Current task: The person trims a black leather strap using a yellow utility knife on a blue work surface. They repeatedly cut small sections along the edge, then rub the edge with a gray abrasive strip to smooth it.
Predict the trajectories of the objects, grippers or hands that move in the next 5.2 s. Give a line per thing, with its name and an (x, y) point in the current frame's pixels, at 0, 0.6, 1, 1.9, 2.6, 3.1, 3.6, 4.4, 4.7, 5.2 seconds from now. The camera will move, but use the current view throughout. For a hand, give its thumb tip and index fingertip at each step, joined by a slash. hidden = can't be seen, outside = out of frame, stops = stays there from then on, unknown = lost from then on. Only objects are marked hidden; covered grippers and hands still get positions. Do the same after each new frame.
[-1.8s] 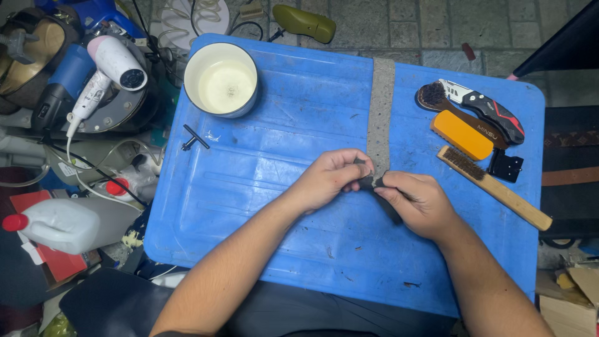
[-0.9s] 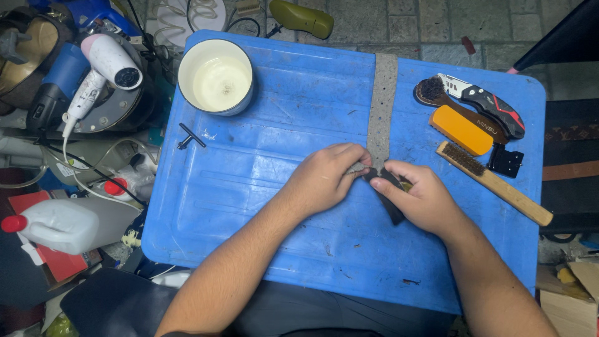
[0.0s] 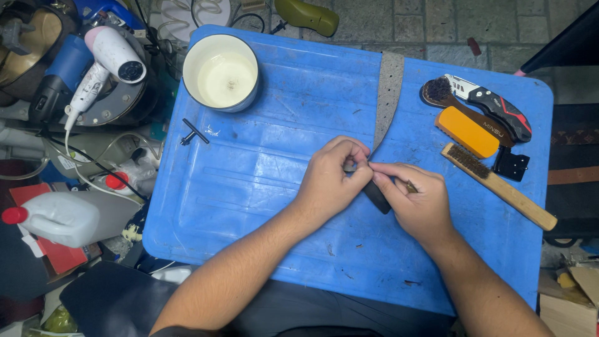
gray and black leather strap: (381, 133) (391, 131) (395, 132) (394, 134) (388, 137) (383, 134) (384, 122) (373, 126) (379, 127) (374, 118)
yellow utility knife: (410, 187) (416, 179) (419, 179) (416, 175) (413, 175) (414, 177) (413, 177) (406, 176) (408, 172) (406, 169)
left hand: (363, 163)/(358, 162) (366, 157)/(382, 154) (377, 163)/(361, 139) (377, 169)/(362, 144) (362, 147)/(353, 141) (368, 167)/(366, 158) (370, 161)/(361, 150) (364, 161)/(346, 147) (358, 153)/(357, 148) (367, 155)/(354, 142)
right hand: (378, 177)/(376, 164) (386, 174)/(380, 167) (388, 169)/(383, 164) (392, 170)/(388, 164) (390, 168)/(386, 164) (387, 169)/(382, 164) (384, 168)/(380, 157) (375, 168)/(370, 159) (379, 164)/(373, 158) (383, 162)/(391, 147)

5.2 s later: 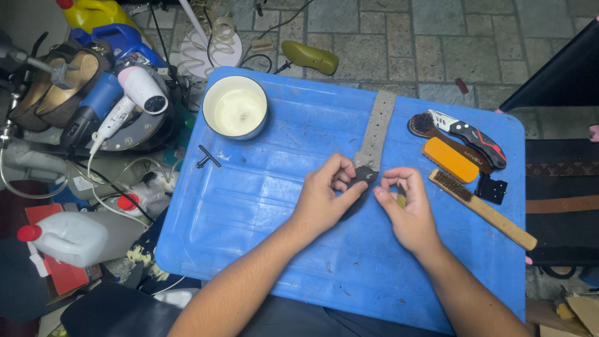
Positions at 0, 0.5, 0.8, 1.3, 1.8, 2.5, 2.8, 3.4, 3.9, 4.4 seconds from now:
left hand: (365, 186)/(353, 174) (362, 191)/(355, 176) (362, 192)/(354, 177) (361, 190)/(354, 175) (361, 188)/(351, 173) (361, 186)/(358, 177) (361, 186)/(363, 171) (360, 183)/(353, 164) (359, 184)/(353, 169) (359, 189)/(361, 151)
right hand: (380, 193)/(387, 179) (373, 203)/(377, 184) (374, 202)/(375, 183) (375, 204)/(374, 185) (373, 200)/(371, 184) (380, 202)/(382, 182) (373, 201)/(376, 180) (374, 196)/(376, 181) (394, 184)/(395, 167) (389, 192)/(392, 179)

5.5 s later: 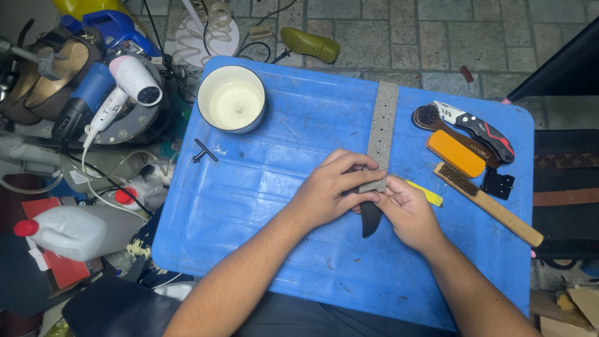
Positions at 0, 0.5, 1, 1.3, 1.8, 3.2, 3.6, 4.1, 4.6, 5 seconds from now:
gray and black leather strap: (378, 157) (377, 160) (375, 161) (376, 159) (374, 159) (359, 169) (370, 164) stops
left hand: (374, 200)/(380, 175) (369, 181)/(370, 176) (365, 176)/(366, 175) (364, 170)/(367, 169) (364, 168)/(365, 170) (352, 158)/(351, 160) (361, 175)/(361, 169) (371, 187)/(373, 174) (366, 172)/(368, 171) (360, 164)/(362, 162)
right hand: (375, 194)/(365, 180) (369, 199)/(360, 198) (363, 200)/(355, 196) (364, 196)/(354, 192) (362, 201)/(351, 190) (357, 225)/(346, 222) (371, 209)/(358, 197) (368, 199)/(358, 191) (365, 196)/(355, 187) (361, 204)/(351, 198)

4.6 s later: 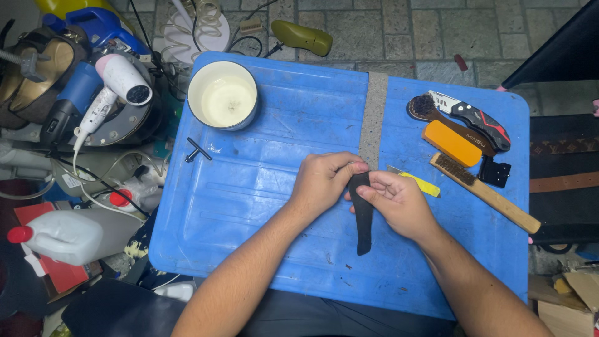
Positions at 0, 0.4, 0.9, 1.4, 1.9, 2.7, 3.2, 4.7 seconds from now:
gray and black leather strap: (368, 159) (365, 160) (349, 176) (364, 163) stops
yellow utility knife: (417, 183) (417, 183) (417, 183) (417, 183) (417, 183) (417, 183) (417, 183) (397, 193)
left hand: (362, 165)/(364, 164) (356, 158)/(358, 155) (325, 149)/(334, 146) (358, 181)/(360, 174) (349, 168)/(349, 169) (328, 144)/(316, 145) (363, 184)/(351, 179) (366, 188)/(362, 160)
right hand: (362, 190)/(351, 180) (358, 198)/(348, 192) (355, 217)/(341, 204) (367, 199)/(355, 187) (362, 203)/(348, 187) (362, 204)/(351, 188) (361, 203)/(360, 174) (381, 202)/(379, 178)

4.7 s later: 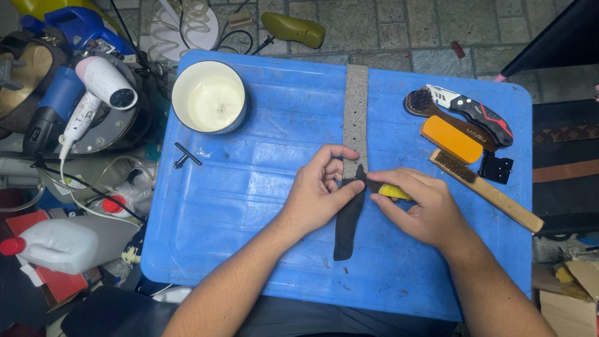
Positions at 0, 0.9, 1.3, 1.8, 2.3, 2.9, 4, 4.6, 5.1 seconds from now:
right hand: (375, 200)/(373, 176) (376, 197)/(375, 177) (378, 203)/(376, 177) (376, 201)/(374, 179) (378, 195)/(374, 177) (385, 189)/(381, 168) (379, 192)/(371, 173) (375, 196)/(373, 174) (375, 194)/(373, 174)

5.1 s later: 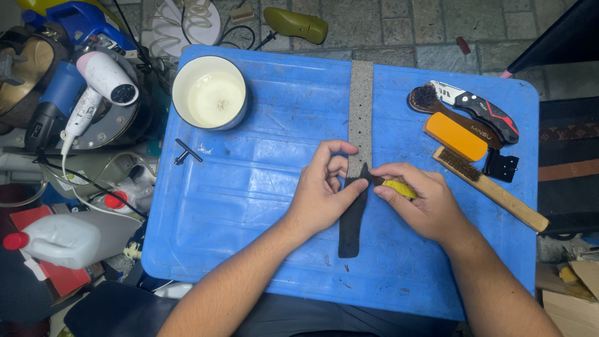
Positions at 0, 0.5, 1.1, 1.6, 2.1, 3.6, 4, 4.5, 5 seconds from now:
gray and black leather strap: (358, 161) (357, 161) (360, 161) (361, 162) (360, 162) (367, 156) (363, 152) (373, 156) (378, 156)
left hand: (363, 183)/(353, 152) (361, 182)/(354, 150) (364, 183)/(361, 153) (362, 183)/(359, 154) (363, 184)/(360, 154) (364, 175)/(367, 160) (367, 183)/(366, 171) (362, 173)/(366, 173) (356, 168)/(360, 162)

